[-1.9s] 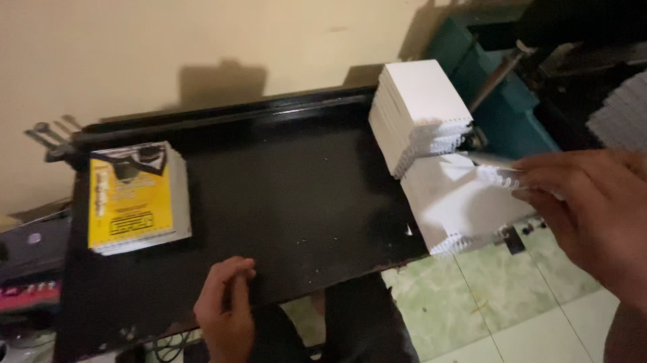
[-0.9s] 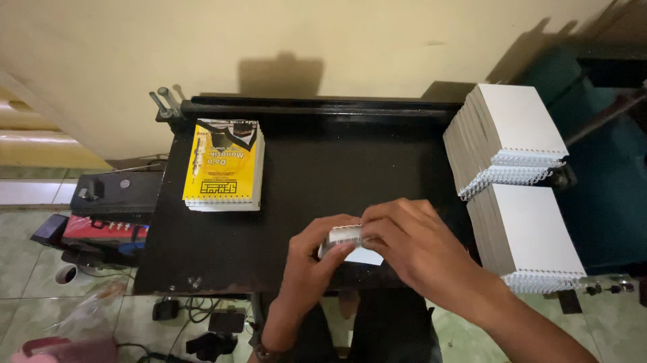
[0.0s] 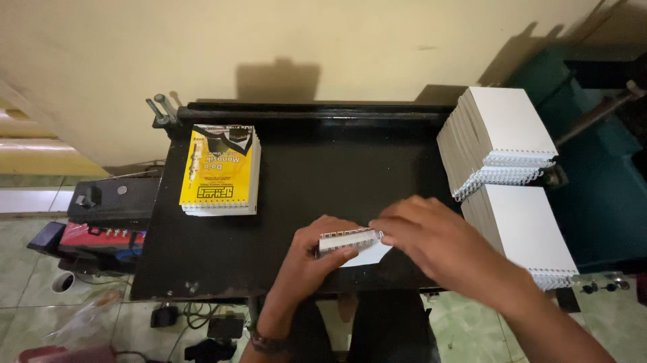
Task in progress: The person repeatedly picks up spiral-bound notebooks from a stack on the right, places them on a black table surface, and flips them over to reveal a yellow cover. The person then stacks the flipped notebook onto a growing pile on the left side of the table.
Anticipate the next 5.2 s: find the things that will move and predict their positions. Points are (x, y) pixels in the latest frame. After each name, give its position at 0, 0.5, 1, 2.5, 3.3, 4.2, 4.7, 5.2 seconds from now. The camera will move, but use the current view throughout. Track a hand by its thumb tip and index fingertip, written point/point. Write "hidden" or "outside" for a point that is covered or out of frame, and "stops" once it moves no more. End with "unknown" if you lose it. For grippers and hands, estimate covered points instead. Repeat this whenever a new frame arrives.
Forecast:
spiral notebook with yellow cover and white back: (354, 246) (351, 240) (362, 218) (358, 151) stops
left hand: (355, 249)/(362, 234) (348, 243)/(347, 219) (338, 231)/(329, 204) (357, 180)/(334, 148) (358, 179)/(335, 145) (358, 179)/(335, 147) (355, 178)/(334, 147) (357, 175)/(332, 152)
right hand: (390, 242)/(370, 225) (374, 230)/(364, 210) (373, 175)/(367, 170) (361, 183)/(381, 152) (362, 183)/(383, 152) (364, 185)/(383, 152) (365, 184)/(384, 153) (366, 186)/(383, 159)

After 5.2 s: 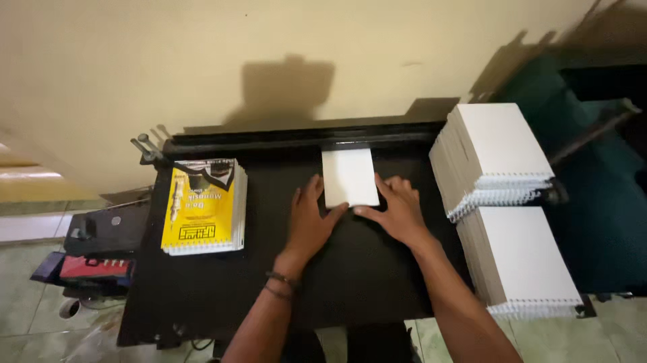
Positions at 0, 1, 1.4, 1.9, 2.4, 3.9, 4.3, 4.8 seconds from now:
spiral notebook with yellow cover and white back: (350, 177) (360, 254) (354, 230) (336, 237) (334, 239) (329, 241) (334, 246) (338, 243)
left hand: (347, 204)/(321, 179) (336, 244)/(330, 219) (340, 269)/(345, 242) (323, 260)/(314, 237) (309, 258)/(303, 227) (316, 249)/(297, 220) (319, 257)/(306, 238) (312, 263)/(310, 240)
right hand: (358, 211)/(376, 180) (374, 255)/(370, 236) (369, 245)/(359, 227) (382, 231)/(385, 209) (377, 231)/(383, 196) (368, 240)/(367, 224) (375, 236)/(372, 222) (369, 245)/(365, 203)

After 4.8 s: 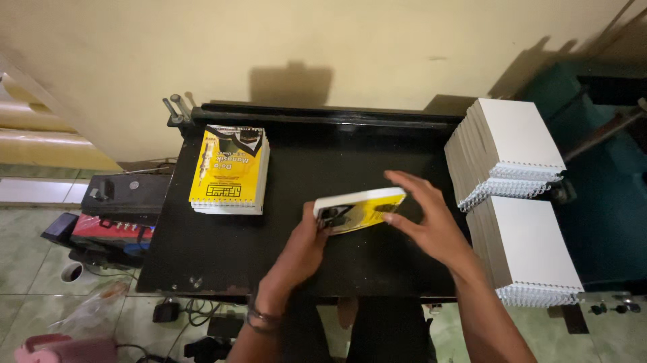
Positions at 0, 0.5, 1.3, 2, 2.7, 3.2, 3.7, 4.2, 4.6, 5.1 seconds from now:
spiral notebook with yellow cover and white back: (358, 211) (310, 236) (228, 151) (219, 162) (217, 159) (221, 161) (223, 161) stops
spiral notebook with yellow cover and white back: (534, 242) (534, 242) (534, 242) (534, 242) (534, 242) (534, 242) (534, 242) (534, 242) (534, 242) (564, 243)
left hand: (328, 233)/(329, 210) (296, 209)/(307, 187) (202, 205)/(186, 187) (198, 204)/(185, 186) (163, 195)/(176, 181) (200, 159)/(206, 162) (200, 150)/(203, 153) (241, 217)/(249, 211) (330, 241)/(331, 219) (329, 243)/(332, 222)
right hand: (386, 217)/(386, 176) (340, 210)/(327, 172) (247, 115)/(248, 105) (241, 130)/(244, 120) (273, 130)/(279, 122) (228, 149)/(253, 147) (221, 168)/(255, 161) (371, 247)/(363, 231) (543, 304)/(550, 288) (632, 263)/(629, 254)

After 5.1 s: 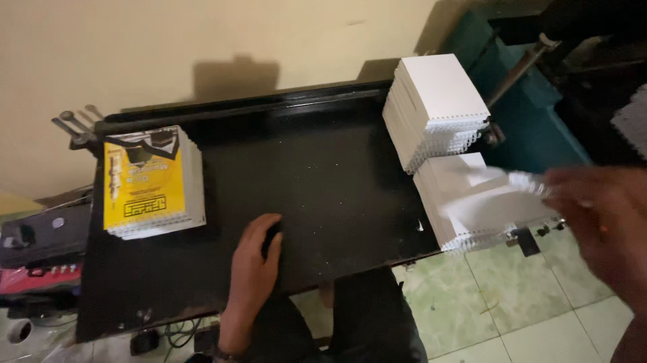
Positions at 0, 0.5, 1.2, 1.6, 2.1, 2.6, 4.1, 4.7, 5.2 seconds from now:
spiral notebook with yellow cover and white back: (495, 189) (304, 225) (307, 234) (312, 209) (310, 196) (306, 197) (307, 146) stops
left hand: (279, 239)/(279, 217) (302, 244)/(297, 212) (301, 232)/(289, 195) (298, 232)/(286, 207) (281, 219)/(258, 198) (298, 241)/(272, 198) (301, 170)/(277, 141) stops
right hand: (549, 197)/(545, 189) (337, 238)/(327, 229) (325, 226)/(316, 210) (324, 185)/(312, 175) (325, 157)/(324, 149) (314, 241)/(328, 193) (316, 172)/(329, 136) stops

